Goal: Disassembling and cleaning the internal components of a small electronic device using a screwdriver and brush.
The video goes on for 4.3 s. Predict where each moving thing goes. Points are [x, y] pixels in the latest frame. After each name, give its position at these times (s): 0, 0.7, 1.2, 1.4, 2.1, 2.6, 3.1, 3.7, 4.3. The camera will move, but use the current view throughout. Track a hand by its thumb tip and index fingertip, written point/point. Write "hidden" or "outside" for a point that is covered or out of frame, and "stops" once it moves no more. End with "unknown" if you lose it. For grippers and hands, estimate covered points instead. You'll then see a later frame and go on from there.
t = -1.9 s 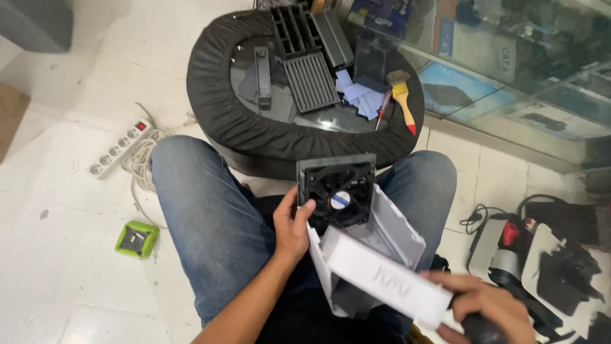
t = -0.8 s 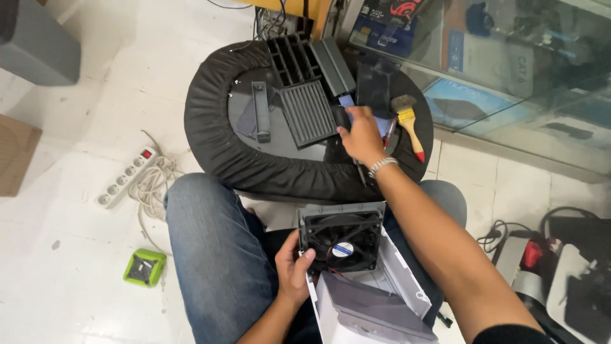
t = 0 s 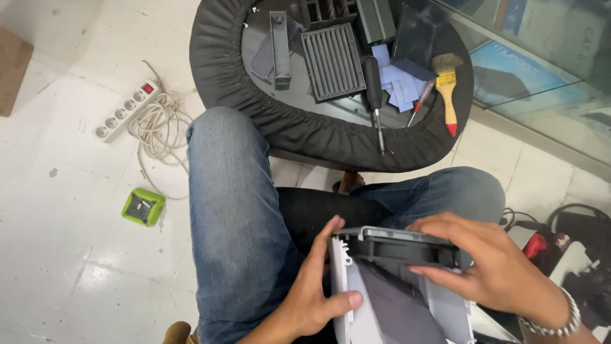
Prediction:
white plastic device housing: [401, 301] [372, 306] [382, 314] [393, 316] [406, 321] [408, 299] [362, 280] [374, 267] [373, 271]
black fan with grey grille: [401, 248] [412, 266] [403, 263] [409, 268] [414, 273] [401, 248] [391, 222] [366, 222] [374, 229]
white cover with translucent tank: [401, 311] [407, 328] [403, 329] [409, 330] [420, 338] [404, 323] [463, 318] outside outside
left hand: [358, 296]/[336, 218] [375, 343]/[335, 213] [365, 332]/[356, 232] [366, 328]/[353, 229] [383, 336]/[367, 234] [354, 271]/[353, 229] [358, 241]/[355, 213] [326, 225]/[331, 207] [325, 229]/[334, 205]
right hand: [414, 276]/[417, 232] [448, 311]/[446, 268] [427, 295]/[419, 260] [432, 300]/[423, 264] [435, 306]/[416, 262] outside/[440, 338] outside/[504, 303] outside [388, 268]/[395, 190]

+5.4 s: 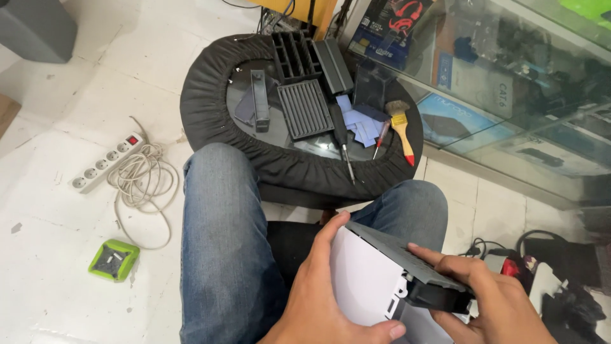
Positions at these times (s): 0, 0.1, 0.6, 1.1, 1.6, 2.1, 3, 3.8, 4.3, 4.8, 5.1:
white plastic device housing: [377, 287] [378, 290] [376, 296] [389, 306] [389, 299] [391, 293] [385, 286] [367, 283] [353, 276] [322, 202] [309, 169]
black fan with grey grille: [415, 268] [414, 271] [403, 261] [396, 266] [414, 267] [418, 270] [387, 243] [368, 242] [349, 239] [319, 171] [310, 137]
white cover with translucent tank: hidden hidden outside outside outside [409, 339] outside outside outside [342, 251] [324, 183]
left hand: [396, 330]/[341, 212] [392, 329]/[343, 212] [369, 302]/[335, 215] [378, 303]/[340, 220] [390, 324]/[353, 217] [398, 328]/[352, 212] [343, 250]/[345, 222] [327, 243]/[338, 222] [311, 231]/[321, 221] [288, 173]/[288, 157] [282, 139]/[276, 125]
right hand: [435, 306]/[440, 274] [430, 308]/[432, 265] [424, 295]/[409, 244] [418, 298]/[392, 244] [427, 301]/[401, 246] [428, 307]/[406, 250] [453, 294]/[432, 244] [420, 257]/[409, 239] outside [388, 248]/[369, 244] [359, 196]/[339, 163]

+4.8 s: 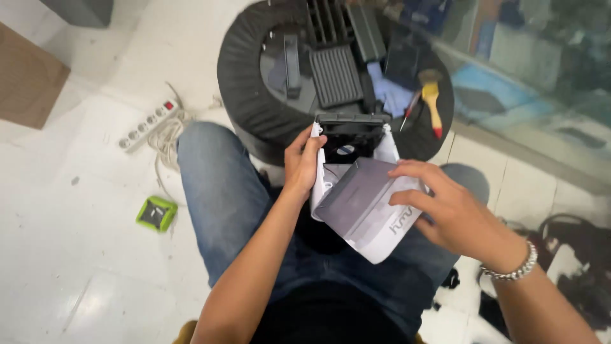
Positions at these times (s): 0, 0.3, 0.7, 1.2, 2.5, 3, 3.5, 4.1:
white plastic device housing: [351, 167] [339, 137] [341, 142] [342, 142] [337, 142] [353, 154] [373, 173] [366, 156]
black fan with grey grille: [350, 139] [342, 106] [343, 114] [344, 113] [346, 112] [343, 120] [359, 149] [351, 138]
white cover with translucent tank: [370, 208] [356, 152] [352, 157] [351, 156] [361, 150] [382, 71] [346, 74] [336, 74]
left hand: [321, 139]/[321, 124] [316, 107]/[310, 93] [316, 122]/[312, 99] [321, 118]/[313, 95] [320, 123]/[313, 102] [329, 104]/[323, 105] [337, 123]/[343, 152] [324, 116]/[332, 148]
right hand: [413, 209]/[396, 203] [389, 160]/[374, 128] [369, 277]/[350, 239] [368, 218]/[375, 190] [351, 182]/[382, 113] [379, 50]/[399, 11] [308, 55]/[344, 33] [344, 50]/[360, 27]

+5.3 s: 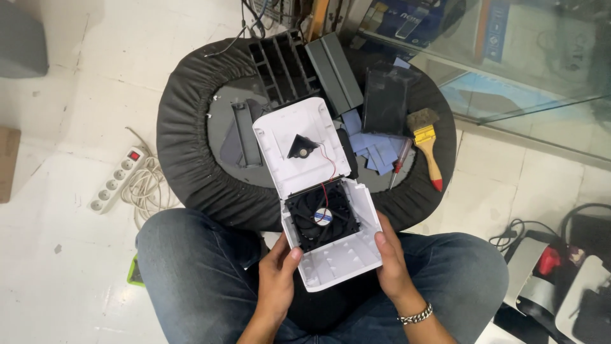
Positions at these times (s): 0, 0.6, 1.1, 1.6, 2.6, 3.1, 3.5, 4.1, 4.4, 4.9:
white plastic device housing: [334, 239] [335, 238] [337, 238] [342, 231] [341, 226] [337, 242] stops
small screwdriver with clear and red handle: [400, 162] [400, 162] [400, 162] [400, 162] [400, 162] [400, 162] [400, 162] [400, 162] [405, 156] [457, 159]
left hand: [298, 248]/[295, 225] [298, 249]/[278, 219] [292, 245]/[277, 216] [288, 242]/[273, 200] [290, 242]/[279, 198] [283, 258]/[269, 216] [260, 258]/[253, 228] [357, 227]/[355, 217] [470, 331]/[471, 320] [416, 274]/[406, 248]
right hand: [380, 234]/[364, 209] [448, 194]/[449, 180] [405, 184]/[399, 168] [322, 264]/[314, 239] [315, 253]/[301, 218] [474, 163]/[473, 157] [423, 177]/[436, 160] [412, 175]/[417, 179] [399, 156]/[406, 163] [464, 155]/[461, 155]

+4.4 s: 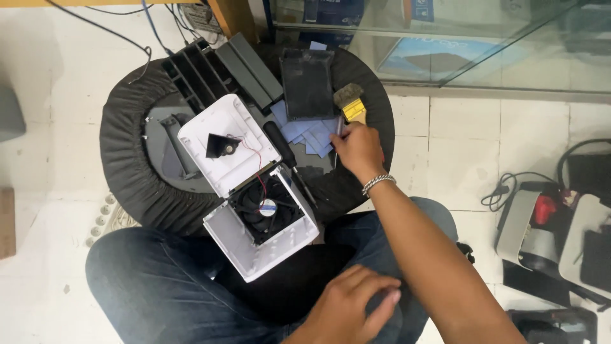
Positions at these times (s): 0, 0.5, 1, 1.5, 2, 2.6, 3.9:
black fan with grey grille: [266, 206] [266, 206] [266, 206] [266, 206] [266, 206] [266, 206] [247, 211]
small screwdriver with clear and red handle: [338, 134] [382, 125] [335, 153] [298, 163] [316, 172] [352, 189] hidden
left hand: [390, 289]/[390, 278] [361, 246]/[350, 223] [226, 289]/[229, 287] [148, 257]/[158, 261] [167, 256]/[173, 261] [219, 259]/[218, 252] [205, 237]/[200, 209]
right hand: [331, 135]/[342, 140] [387, 119]/[387, 120] [334, 164]/[332, 161] [304, 176]/[298, 168] [308, 173]/[299, 167] [317, 196]/[327, 183] [289, 185]/[285, 182]

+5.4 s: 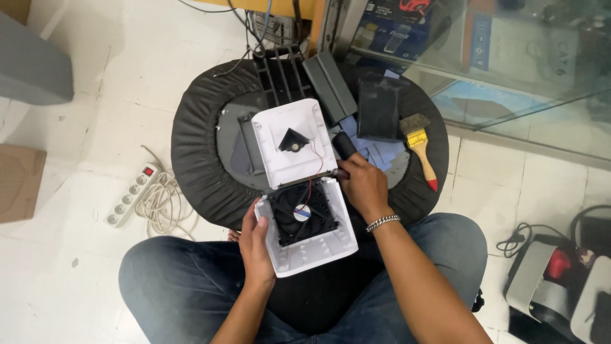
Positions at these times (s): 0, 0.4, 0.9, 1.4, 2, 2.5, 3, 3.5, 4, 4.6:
black fan with grey grille: [302, 211] [299, 210] [281, 210] stops
small screwdriver with clear and red handle: [334, 174] [332, 170] [368, 164] [351, 157] [360, 152] [350, 160] [345, 166] [339, 165] [330, 170] [297, 193]
tiny metal screw: hidden hidden [335, 173] [312, 167] [294, 151] [296, 154] [295, 157] [291, 156] [281, 165] [262, 190]
left hand: [262, 218]/[258, 200] [264, 214]/[256, 198] [295, 190]/[292, 173] [303, 169]/[298, 160] [285, 155]/[289, 148] [290, 157]/[294, 150] [288, 159]/[293, 152] [284, 160]/[289, 154] [275, 168]/[279, 162] [249, 171]/[272, 189]
right hand: [342, 173]/[335, 164] [341, 170]/[341, 160] [339, 171]/[340, 169] [322, 161]/[321, 167] [381, 147]/[370, 127] [366, 161]/[369, 150] [361, 167]/[363, 157] [350, 168]/[359, 155] [336, 174]/[347, 161] [297, 203]/[300, 186]

